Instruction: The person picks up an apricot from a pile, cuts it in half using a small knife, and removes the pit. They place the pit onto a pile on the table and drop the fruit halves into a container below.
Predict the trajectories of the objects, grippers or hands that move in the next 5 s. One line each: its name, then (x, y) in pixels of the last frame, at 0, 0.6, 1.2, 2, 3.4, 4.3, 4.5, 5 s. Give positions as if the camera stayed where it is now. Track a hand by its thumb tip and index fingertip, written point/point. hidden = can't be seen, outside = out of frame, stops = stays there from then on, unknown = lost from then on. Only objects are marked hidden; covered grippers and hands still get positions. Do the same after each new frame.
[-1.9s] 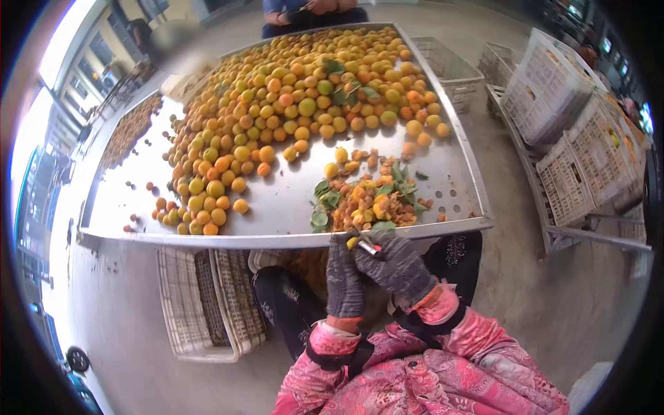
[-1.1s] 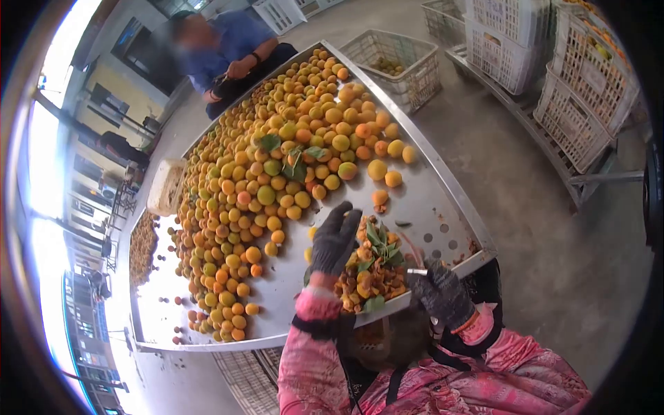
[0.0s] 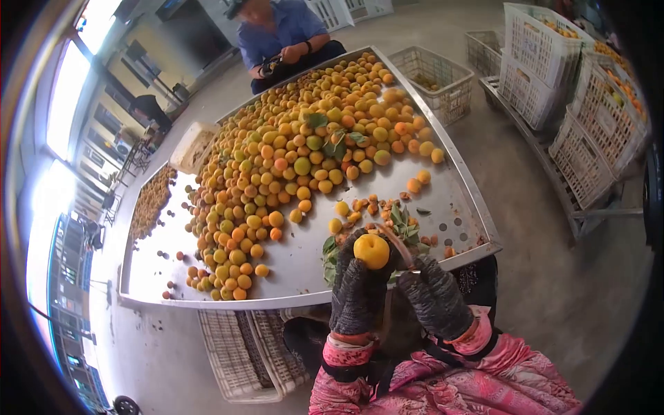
small curved knife: (407, 261) (375, 294) (373, 293) (384, 290) (380, 289) (379, 290) (378, 293) (384, 291)
large yellow apricot: (371, 251) (347, 290) (347, 289) (356, 289) (359, 294) (356, 288) (358, 284) (358, 290)
left hand: (352, 259)/(363, 233) (342, 302)/(347, 272) (343, 298)/(352, 279) (353, 293)/(357, 277) (363, 303)/(355, 282) (361, 299)/(363, 283) (350, 293)/(365, 283) (369, 295)/(363, 281)
right hand: (403, 295)/(399, 275) (377, 323)/(367, 309) (374, 324)/(367, 305) (386, 317)/(380, 297) (393, 326)/(381, 299) (381, 319)/(371, 299) (379, 317)/(375, 295) (403, 326)/(382, 312)

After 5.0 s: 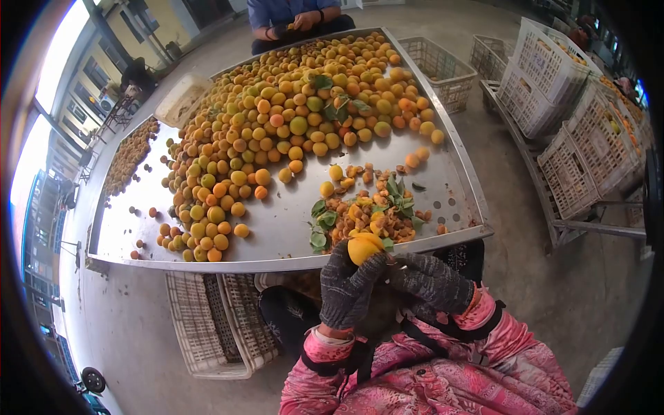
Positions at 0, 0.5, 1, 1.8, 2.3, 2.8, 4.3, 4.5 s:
small curved knife: (388, 255) (383, 257) (377, 264) (376, 277) (372, 273) (395, 262) (467, 252) (474, 249)
large yellow apricot: (365, 249) (364, 252) (354, 248) (359, 284) (351, 280) (340, 268) (390, 280) (389, 279)
left hand: (377, 256)/(369, 241) (382, 252)/(371, 246) (366, 257)/(362, 249) (309, 269)/(332, 264) (316, 288)/(316, 276) (330, 271)/(335, 254) (391, 276)/(389, 265) (381, 272)/(388, 262)
right hand: (404, 296)/(386, 278) (394, 295)/(380, 273) (388, 301)/(378, 282) (358, 302)/(360, 265) (357, 296)/(357, 264) (374, 274)/(373, 252) (423, 253)/(426, 237) (419, 254)/(425, 241)

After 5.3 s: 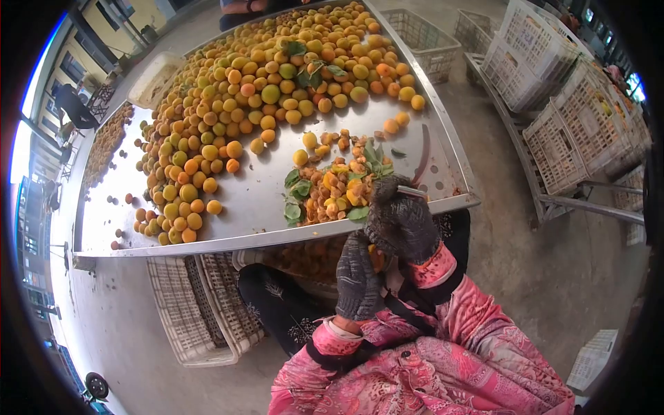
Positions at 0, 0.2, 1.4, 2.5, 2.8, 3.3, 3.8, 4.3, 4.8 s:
small curved knife: (413, 188) (425, 186) (415, 254) (347, 196) (405, 164) (435, 174) (437, 166) (370, 241) (367, 254)
large yellow apricot: (376, 256) (366, 252) hidden (307, 273) hidden hidden hidden hidden hidden
orange apricot: (391, 127) (391, 127) (391, 127) (391, 127) (391, 127) (383, 125) (370, 123) (327, 222) (338, 241)
yellow-orange apricot: (402, 119) (402, 119) (402, 119) (402, 119) (402, 119) (404, 118) (387, 148) stops
left hand: (370, 253)/(367, 240) (375, 249)/(362, 235) (352, 234)/(370, 232) (303, 263)/(306, 251) (296, 233)/(297, 221) (411, 123)/(399, 106) (373, 109)/(379, 112) (328, 228)/(324, 195) (329, 255)/(323, 223)
right hand: (387, 205)/(378, 190) (390, 199)/(385, 183) (366, 262)/(364, 243) (342, 215)/(348, 189) (399, 186)/(407, 167) (427, 188)/(424, 175) (431, 180)/(425, 168) (373, 271)/(364, 250) (366, 282)/(358, 260)

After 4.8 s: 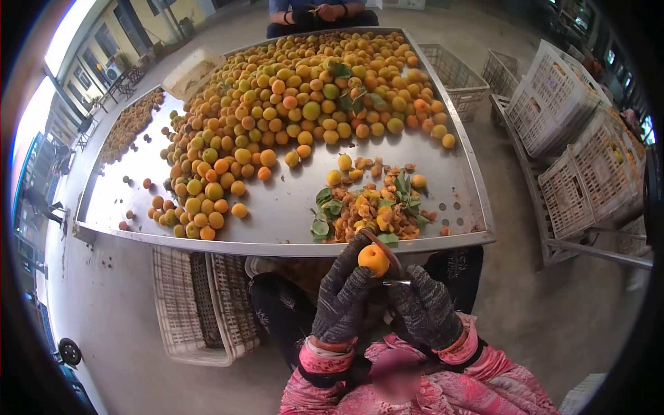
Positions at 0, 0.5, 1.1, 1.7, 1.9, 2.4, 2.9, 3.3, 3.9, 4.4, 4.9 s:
small curved knife: (397, 275) (395, 282) (390, 271) (391, 267) (386, 271) (394, 276) (379, 281) (376, 286) (368, 284) (478, 236) (470, 253)
orange apricot: (373, 260) (372, 266) (374, 259) (380, 261) (383, 272) (375, 278) (373, 292) (353, 290) (351, 272) (371, 290) (383, 298)
left hand: (369, 271)/(363, 241) (370, 278)/(365, 251) (376, 264)/(372, 244) (382, 264)/(385, 250) (390, 275)/(389, 262) (372, 276)/(385, 266) (361, 283)/(366, 277) (322, 279)/(331, 275) (342, 278)/(351, 265) (357, 272)/(377, 271) (385, 288)/(388, 277)
right hand: (393, 301)/(389, 279) (392, 303)/(393, 283) (389, 302)/(384, 283) (394, 302)/(386, 284) (398, 311)/(388, 292) (391, 302)/(388, 269) (370, 311)/(374, 272) (353, 308)/(362, 282) (356, 296)/(357, 272) (450, 238)/(441, 222) (432, 258)/(429, 238)

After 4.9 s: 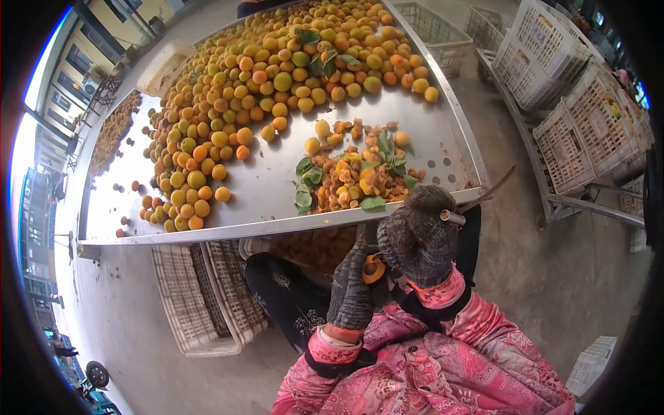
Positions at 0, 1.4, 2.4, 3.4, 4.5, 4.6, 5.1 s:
small curved knife: (459, 214) (358, 269) (393, 157) (392, 162) (360, 184) stops
small orange apricot: (279, 123) (279, 123) (279, 123) (329, 135) (336, 164) (336, 166) (342, 176)
left hand: (371, 258)/(375, 245) (323, 231)/(355, 241) (279, 163)/(283, 167) (324, 138)/(325, 123) (336, 166)/(337, 157) (337, 168)/(338, 159) (345, 185)/(338, 167)
right hand: (415, 222)/(409, 199) (359, 267)/(343, 243) (392, 177)/(399, 161) (390, 182)/(392, 161) (358, 212)/(366, 188) (359, 213)/(366, 190) (371, 214)/(368, 192)

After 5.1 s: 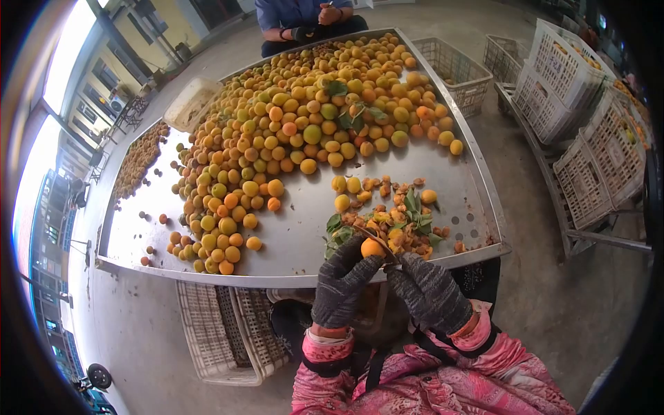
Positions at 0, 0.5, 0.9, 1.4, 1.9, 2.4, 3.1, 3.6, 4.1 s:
small curved knife: (392, 257) (392, 256) (387, 260) (387, 257) (388, 263) (392, 283) (374, 285) (395, 263) (451, 267)
small orange apricot: (372, 249) (374, 248) (373, 254) (374, 255) (376, 263) (356, 282) (329, 306) (325, 313) (384, 323)
left hand: (376, 259)/(369, 239) (380, 277)/(376, 241) (384, 272)/(378, 251) (382, 264)/(379, 247) (385, 268)/(386, 258) (371, 291)/(379, 281) (316, 299)/(333, 293) (309, 307)/(326, 298) (377, 313)/(387, 305)
right hand: (398, 284)/(395, 264) (395, 287)/(393, 262) (392, 291)/(389, 268) (394, 291)/(392, 267) (393, 302)/(386, 284) (383, 309)/(383, 271) (364, 310)/(358, 287) (380, 269)/(368, 273) (421, 277)/(409, 255)

